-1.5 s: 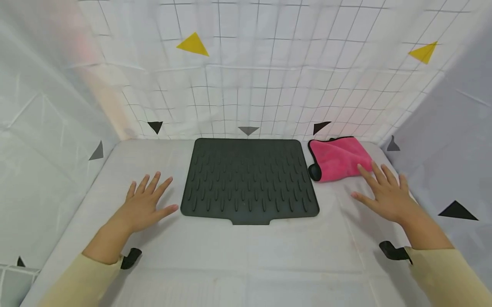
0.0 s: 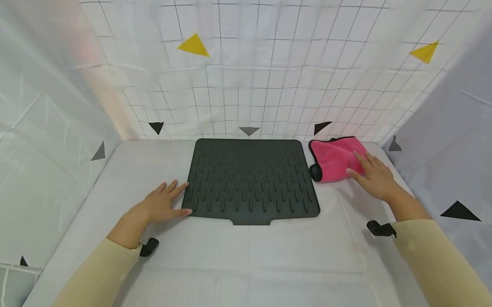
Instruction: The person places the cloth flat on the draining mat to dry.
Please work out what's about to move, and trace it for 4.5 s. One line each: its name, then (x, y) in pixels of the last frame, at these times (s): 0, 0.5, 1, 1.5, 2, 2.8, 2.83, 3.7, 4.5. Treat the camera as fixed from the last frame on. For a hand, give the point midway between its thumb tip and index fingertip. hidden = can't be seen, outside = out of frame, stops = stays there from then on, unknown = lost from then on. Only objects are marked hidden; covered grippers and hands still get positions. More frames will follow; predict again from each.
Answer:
pink cloth with black trim: (341, 159) (341, 159) (341, 159) (341, 159) (339, 160) (338, 163) (338, 163) (339, 161) (328, 153)
right hand: (357, 162) (362, 159) (358, 164) (351, 162) (347, 164) (353, 164) (353, 164) (354, 155) (342, 141)

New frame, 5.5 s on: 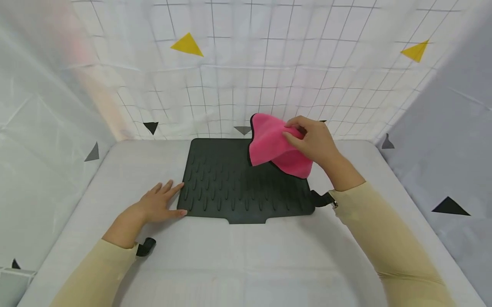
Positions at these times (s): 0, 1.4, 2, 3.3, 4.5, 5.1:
pink cloth with black trim: (280, 145) (242, 173) stops
right hand: (290, 131) (248, 165) (247, 167) (273, 154) (284, 171) (281, 173)

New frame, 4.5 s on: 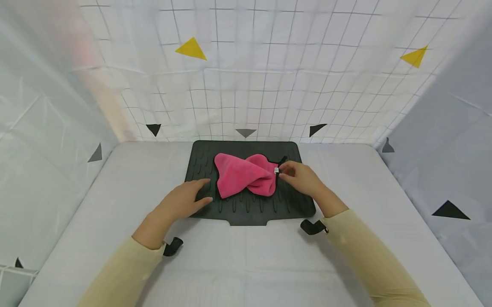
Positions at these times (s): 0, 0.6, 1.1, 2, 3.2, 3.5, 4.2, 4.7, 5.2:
pink cloth with black trim: (245, 175) (245, 174) (245, 174) (245, 172) (244, 180) (245, 179) (253, 160) (250, 163) (249, 165)
left hand: (216, 191) (227, 188) (223, 181) (204, 171) (216, 171) (218, 165) (215, 150) (215, 155) (216, 160)
right hand: (285, 173) (282, 175) (278, 176) (296, 154) (292, 169) (293, 165) (302, 142) (292, 148) (289, 153)

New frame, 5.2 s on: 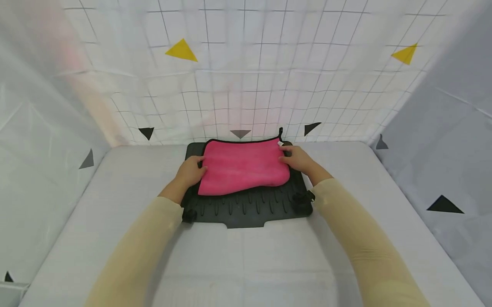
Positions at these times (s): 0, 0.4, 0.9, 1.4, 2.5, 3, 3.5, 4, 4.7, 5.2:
pink cloth with black trim: (244, 166) (244, 167) (244, 168) (244, 168) (245, 170) (247, 176) stops
left hand: (211, 162) (213, 166) (211, 178) (211, 186) (207, 178) (213, 195) (211, 196) (211, 199) (212, 203) (209, 194)
right hand: (284, 153) (288, 158) (293, 167) (293, 175) (293, 165) (292, 174) (293, 185) (295, 193) (295, 193) (298, 185)

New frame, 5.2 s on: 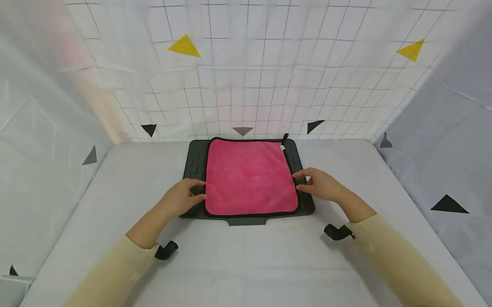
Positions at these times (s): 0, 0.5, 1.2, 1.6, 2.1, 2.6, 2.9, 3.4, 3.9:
left hand: (211, 191) (210, 169) (214, 151) (218, 149) (216, 148) (214, 148) (214, 150) (222, 150) (223, 156)
right hand: (301, 183) (298, 160) (292, 146) (287, 147) (285, 148) (287, 147) (285, 149) (279, 147) (279, 155)

